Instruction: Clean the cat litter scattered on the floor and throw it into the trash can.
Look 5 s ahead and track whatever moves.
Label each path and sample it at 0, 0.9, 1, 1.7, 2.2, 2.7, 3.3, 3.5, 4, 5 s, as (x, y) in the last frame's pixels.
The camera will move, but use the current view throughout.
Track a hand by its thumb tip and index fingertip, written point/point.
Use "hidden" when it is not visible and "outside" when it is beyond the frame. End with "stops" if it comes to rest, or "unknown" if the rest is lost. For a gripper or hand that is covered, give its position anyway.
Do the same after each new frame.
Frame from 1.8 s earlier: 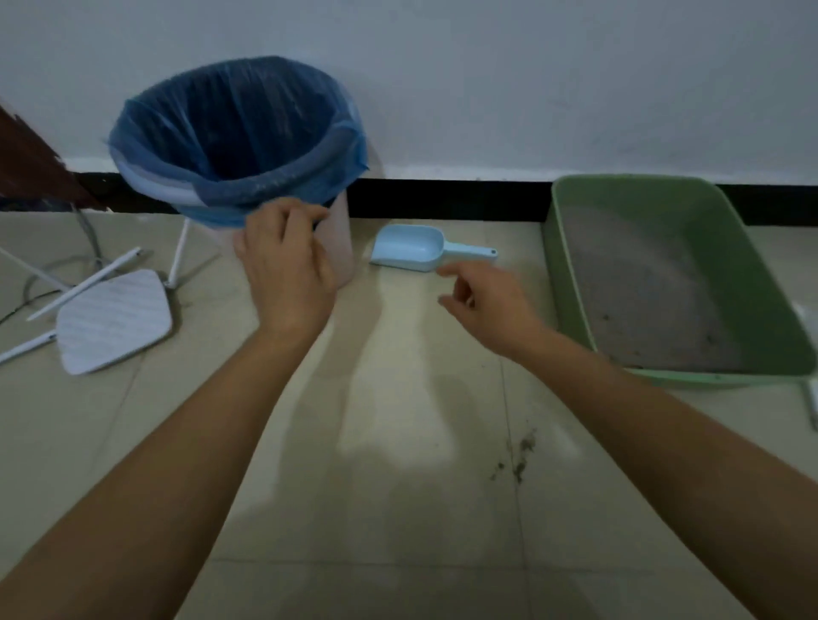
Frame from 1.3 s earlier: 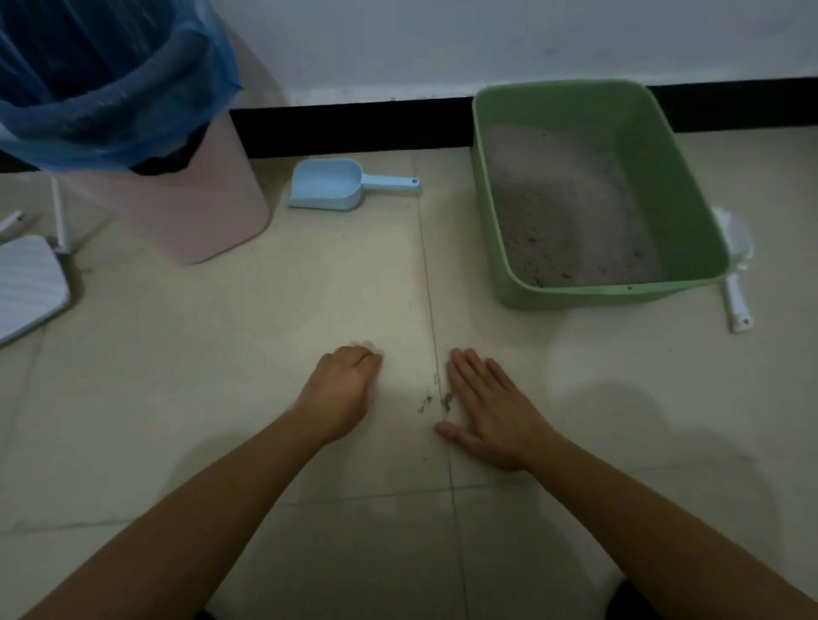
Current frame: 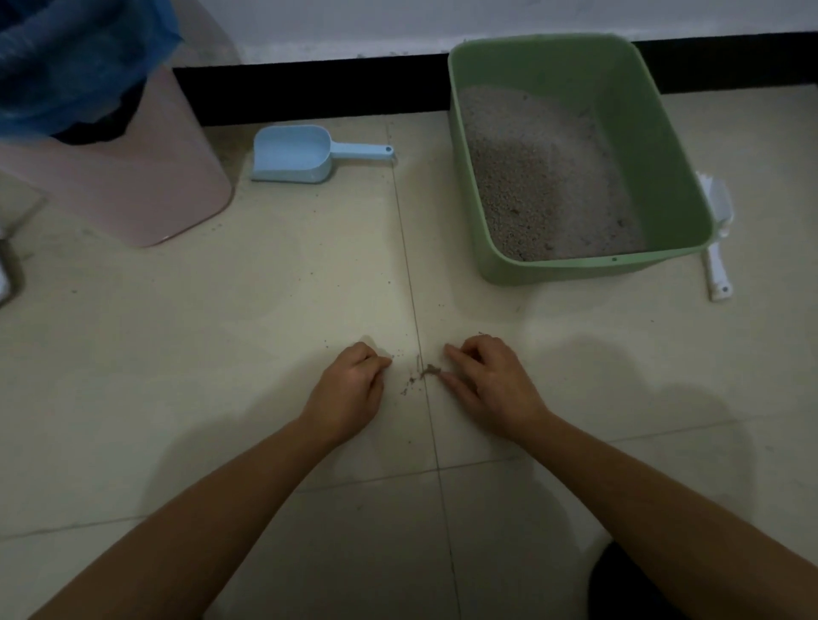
small pile of cat litter granules: (428, 371) (424, 375) (424, 375) (416, 379) (445, 370) (447, 371) (420, 374) (420, 374) (420, 374) (428, 375)
left hand: (379, 372)/(383, 365) (361, 365)/(368, 358) (362, 364)/(369, 358) (381, 379)/(381, 366) (418, 380)/(413, 374) (424, 367)/(417, 366) outside outside outside (367, 316)/(349, 282)
right hand: (445, 372)/(451, 344) (450, 370)/(457, 332) (445, 371)/(447, 346) (426, 381)/(427, 374) (487, 359)/(487, 361) (477, 347)/(477, 350) outside outside (72, 6)/outside (372, 412)/(408, 342)

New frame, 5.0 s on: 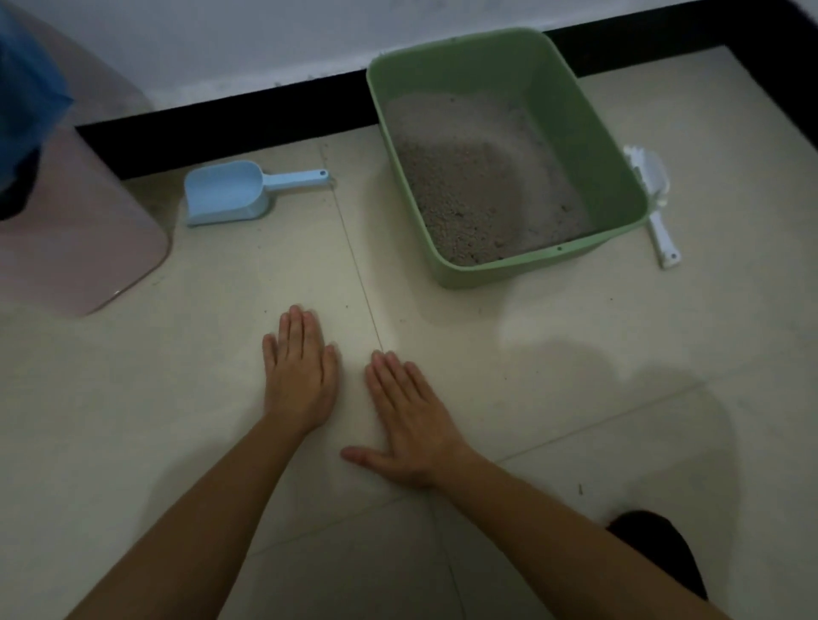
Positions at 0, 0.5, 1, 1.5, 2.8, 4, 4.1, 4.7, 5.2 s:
small pile of cat litter granules: (397, 396) (402, 397) (365, 411) (365, 415) (383, 411) (354, 420) (354, 420) (354, 425) (374, 436)
left hand: (328, 346)/(306, 314) (394, 398)/(406, 359) (267, 394)/(269, 367) (286, 395)/(284, 374) (366, 411)/(364, 413) outside (24, 198)/(43, 172) (328, 426)/(317, 373) (345, 437)/(341, 380)
right hand: (348, 444)/(375, 364) (428, 407)/(479, 348) (360, 434)/(377, 363) (383, 421)/(387, 379) (440, 369)/(445, 367) (65, 114)/(83, 97) (208, 213)/(212, 201) (365, 472)/(376, 384) (382, 473)/(396, 390)

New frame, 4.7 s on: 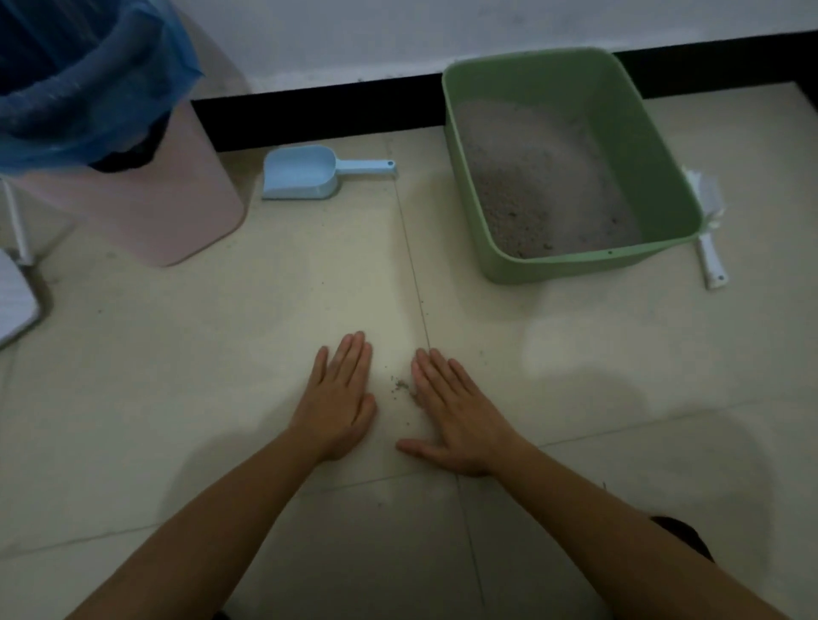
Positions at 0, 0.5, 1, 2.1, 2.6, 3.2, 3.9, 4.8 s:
small pile of cat litter granules: (403, 386) (420, 399) (413, 397) (428, 385) (405, 381) (405, 381) (403, 391) (425, 388)
left hand: (370, 392)/(365, 344) (385, 404)/(386, 352) (346, 394)/(342, 353) (415, 389)/(410, 391) outside (191, 168)/(146, 115) (377, 374)/(378, 333) (403, 381)/(396, 387)
right hand: (402, 437)/(418, 360) (416, 441)/(436, 369) (422, 408)/(419, 384) (464, 336)/(463, 337) outside (298, 175)/(306, 186) (425, 414)/(419, 373) (466, 356)/(469, 358)

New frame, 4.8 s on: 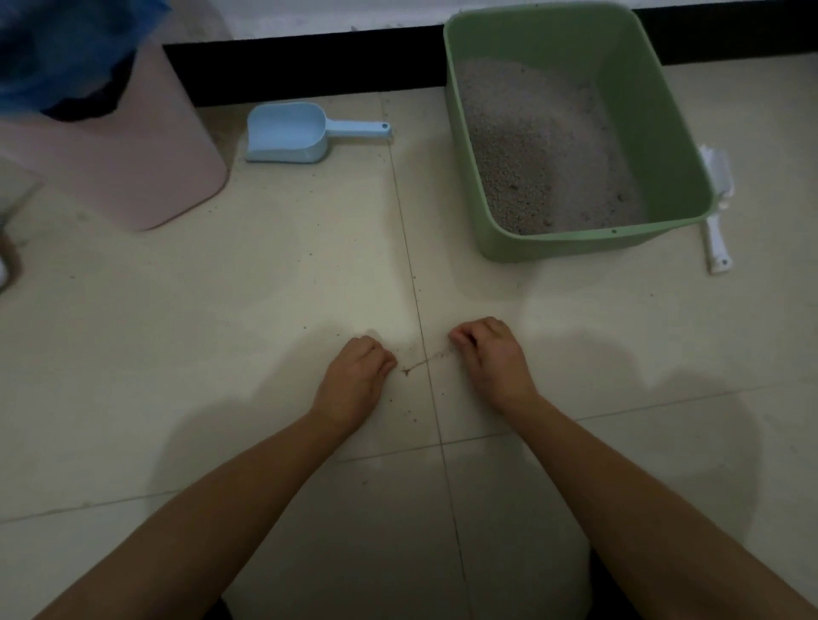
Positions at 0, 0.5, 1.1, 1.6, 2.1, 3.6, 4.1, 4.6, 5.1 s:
small pile of cat litter granules: (414, 367) (408, 365) (408, 365) (408, 365) hidden (422, 373) (437, 359) (408, 368) (408, 368)
left hand: (391, 359)/(385, 365) (76, 25)/(89, 54) (35, 58)/outside (368, 375)/(363, 329) (390, 412)/(402, 363) (398, 387)/(394, 370) (429, 372)/(425, 360) (364, 319)/(366, 320) outside
right hand: (458, 335)/(461, 338) (249, 41)/(263, 70) (240, 74)/(245, 65) (446, 383)/(483, 328) (419, 411)/(442, 347) (489, 333)/(493, 336) (498, 341)/(503, 346) (453, 315)/(457, 321) outside

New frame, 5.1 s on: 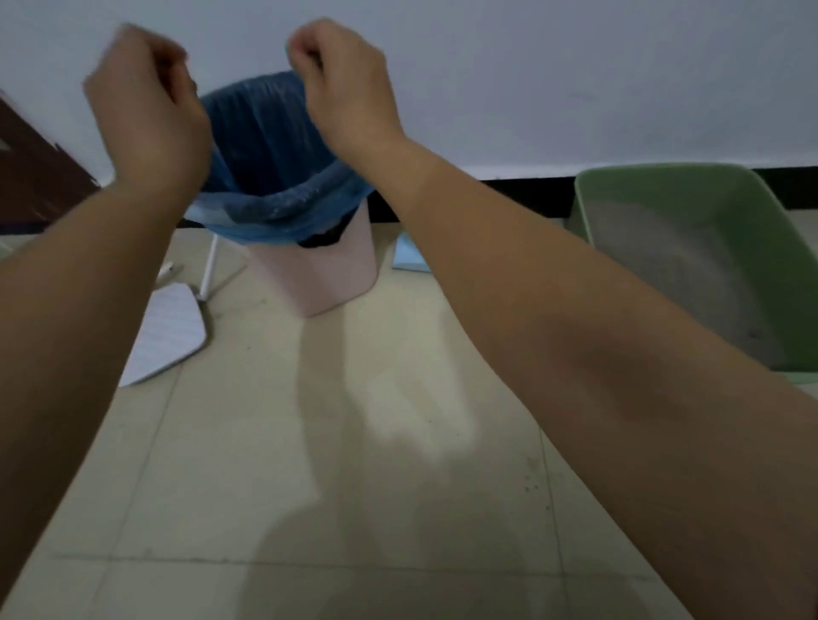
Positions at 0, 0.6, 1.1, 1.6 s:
left hand: (180, 67)/(206, 58) (441, 332)/(438, 312) (537, 479)/(532, 461) (516, 465)/(522, 461)
right hand: (310, 68)/(299, 73) (521, 360)/(517, 350) (564, 511)/(575, 472) (556, 478)/(555, 473)

